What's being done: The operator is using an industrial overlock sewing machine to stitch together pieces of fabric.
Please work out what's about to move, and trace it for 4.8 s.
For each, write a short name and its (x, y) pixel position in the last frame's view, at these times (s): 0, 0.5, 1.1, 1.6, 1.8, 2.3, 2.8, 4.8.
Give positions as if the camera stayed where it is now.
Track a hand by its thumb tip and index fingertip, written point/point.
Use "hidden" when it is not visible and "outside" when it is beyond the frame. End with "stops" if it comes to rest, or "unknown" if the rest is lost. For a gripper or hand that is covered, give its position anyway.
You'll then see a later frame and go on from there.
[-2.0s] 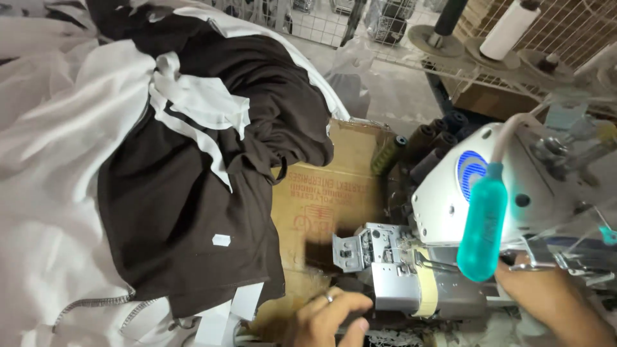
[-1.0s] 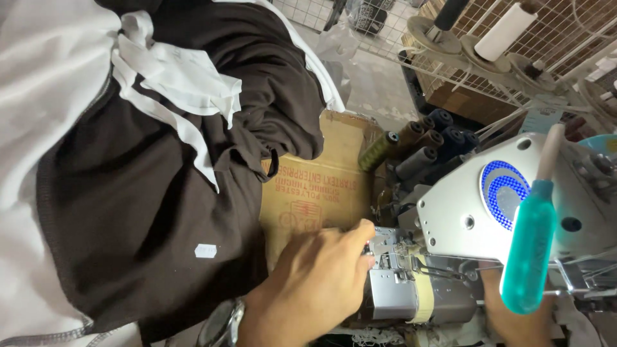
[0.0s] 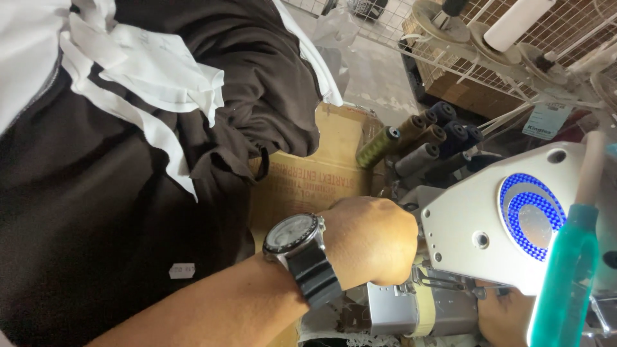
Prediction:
left hand: (378, 267)/(380, 258) (388, 272)/(388, 263) (388, 259)/(387, 250) (402, 274)/(401, 269) (418, 303)/(413, 292) (390, 306)/(380, 279) (399, 304)/(399, 273) (422, 285)/(413, 281)
right hand: (477, 274)/(488, 260) (476, 270)/(483, 260) (477, 270)/(512, 252) (477, 335)/(501, 326) (486, 295)/(508, 288) (489, 285)/(507, 292) (484, 287)/(499, 308) (526, 287)/(538, 275)

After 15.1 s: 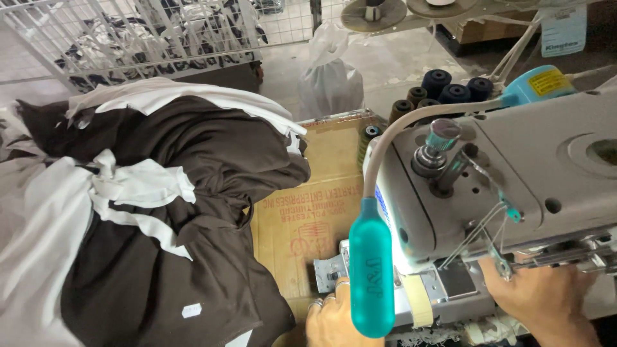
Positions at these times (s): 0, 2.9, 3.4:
left hand: (368, 294)/(360, 252) (364, 297)/(356, 288) (365, 310)/(363, 283)
right hand: (483, 256)/(513, 253) (563, 241)/(586, 235) (486, 264)/(506, 262)

